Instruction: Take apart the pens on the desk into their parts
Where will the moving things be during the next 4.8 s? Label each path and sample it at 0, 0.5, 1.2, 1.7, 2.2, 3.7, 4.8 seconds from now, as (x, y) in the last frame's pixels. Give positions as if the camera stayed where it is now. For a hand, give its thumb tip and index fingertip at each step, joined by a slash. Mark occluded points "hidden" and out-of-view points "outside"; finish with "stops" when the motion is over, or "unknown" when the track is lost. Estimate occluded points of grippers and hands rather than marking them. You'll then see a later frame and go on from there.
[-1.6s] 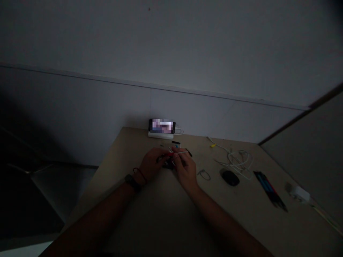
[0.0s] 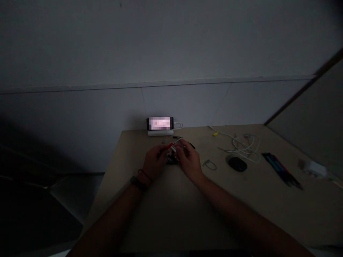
red pen barrel: (165, 150) (151, 143) (153, 142) (153, 142) (152, 142) (163, 151) (166, 154)
left hand: (167, 151)/(168, 148) (156, 143)/(155, 142) (155, 143)/(155, 142) (157, 143)/(157, 144) (154, 143)/(155, 144) (165, 153)/(165, 156) (167, 155)/(167, 158)
right hand: (177, 147)/(175, 142) (182, 144)/(177, 145) (169, 165)/(167, 164) (165, 167)/(162, 165) (169, 166)/(167, 167) (185, 143)/(188, 134) (188, 137)/(184, 136)

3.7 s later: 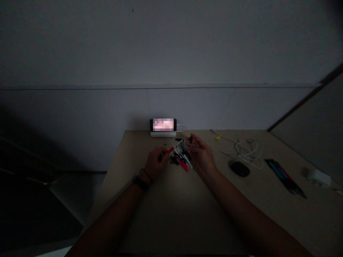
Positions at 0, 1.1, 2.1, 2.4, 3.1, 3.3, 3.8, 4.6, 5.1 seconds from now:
left hand: (168, 155)/(168, 157) (170, 157)/(170, 160) (172, 158)/(172, 158) stops
right hand: (188, 146)/(192, 137) (192, 139)/(187, 139) (182, 147)/(176, 145) (181, 148)/(177, 145) (186, 145)/(192, 131) (187, 144)/(191, 134) (190, 142)/(192, 137) (190, 141)/(191, 136) (190, 142)/(194, 138)

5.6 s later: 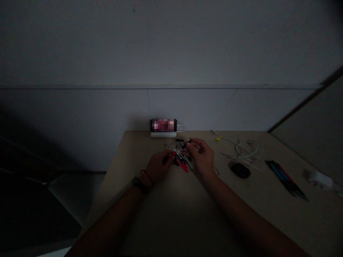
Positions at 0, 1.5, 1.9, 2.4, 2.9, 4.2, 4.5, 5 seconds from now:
red pen barrel: (170, 156) (166, 158) (166, 158) (166, 158) (156, 151) (164, 156) stops
white ink refill: (179, 150) (175, 151) (175, 150) (175, 150) (160, 142) (172, 149) (172, 151) (174, 153)
black pen grip section: (187, 143) (184, 145) (186, 143) (189, 143) (184, 152) stops
left hand: (175, 158)/(176, 156) (174, 157)/(175, 160) (173, 156)/(174, 159) (173, 156)/(173, 159) (160, 145)/(164, 149) (171, 154)/(172, 159) (173, 156)/(172, 161) (174, 157)/(173, 162)
right hand: (187, 144)/(190, 141) (182, 148)/(178, 145) (185, 145)/(181, 144) (186, 145)/(186, 145) (182, 157)/(181, 158) (180, 150)/(178, 149) (182, 148)/(181, 147) (180, 151)/(178, 148)

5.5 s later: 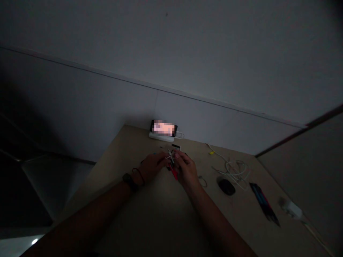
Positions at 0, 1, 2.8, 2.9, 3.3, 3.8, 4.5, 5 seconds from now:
black pen grip section: (180, 156) (181, 156) hidden (172, 157) (173, 157) (174, 158) (177, 155) (178, 156)
left hand: (169, 161)/(170, 161) (170, 163)/(166, 170) (168, 160)/(168, 166) (168, 161)/(171, 163) (168, 162)/(174, 156) (169, 162)/(172, 157) (169, 161)/(169, 158) (170, 162)/(170, 162)
right hand: (177, 156)/(175, 151) (187, 150)/(186, 148) unknown

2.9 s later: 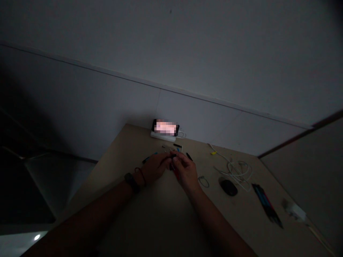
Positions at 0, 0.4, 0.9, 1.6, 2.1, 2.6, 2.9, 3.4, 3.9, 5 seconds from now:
black pen grip section: (174, 157) (175, 157) (176, 158) (179, 155) (180, 156) (182, 161) (181, 162) (177, 156) stops
left hand: (170, 161)/(173, 163) (170, 162)/(176, 156) (171, 162)/(174, 157) (171, 161)/(171, 158) (172, 162)/(172, 162) (172, 165)/(174, 163) (174, 167)/(175, 165) (170, 160)/(171, 158) stops
right hand: (173, 159)/(172, 155) (174, 157)/(176, 159) (174, 157)/(174, 157) (177, 156)/(176, 155) (179, 155)/(183, 161) (178, 155)/(179, 168) (177, 154)/(177, 169) (178, 155)/(175, 151) stops

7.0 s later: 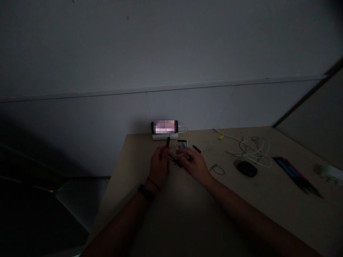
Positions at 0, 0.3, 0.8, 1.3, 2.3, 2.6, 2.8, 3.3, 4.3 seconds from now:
black pen grip section: (168, 142) (160, 140) (164, 141) (165, 141) (178, 150) (174, 150) (173, 152) (172, 152) (177, 155)
left hand: (168, 149)/(170, 150) (161, 146)/(163, 148) (166, 147)/(168, 148) (167, 147)/(168, 148) (173, 155)/(172, 153) (168, 152)/(168, 151) (166, 152)/(167, 151) (166, 153)/(167, 152) (171, 155)/(173, 154)
right hand: (177, 156)/(175, 154) (176, 165)/(173, 164) (177, 165)/(173, 165) (177, 165)/(173, 166) (176, 158)/(177, 160) (181, 152)/(180, 152) (181, 153)/(179, 152) (180, 155)/(179, 154) (183, 152)/(185, 161)

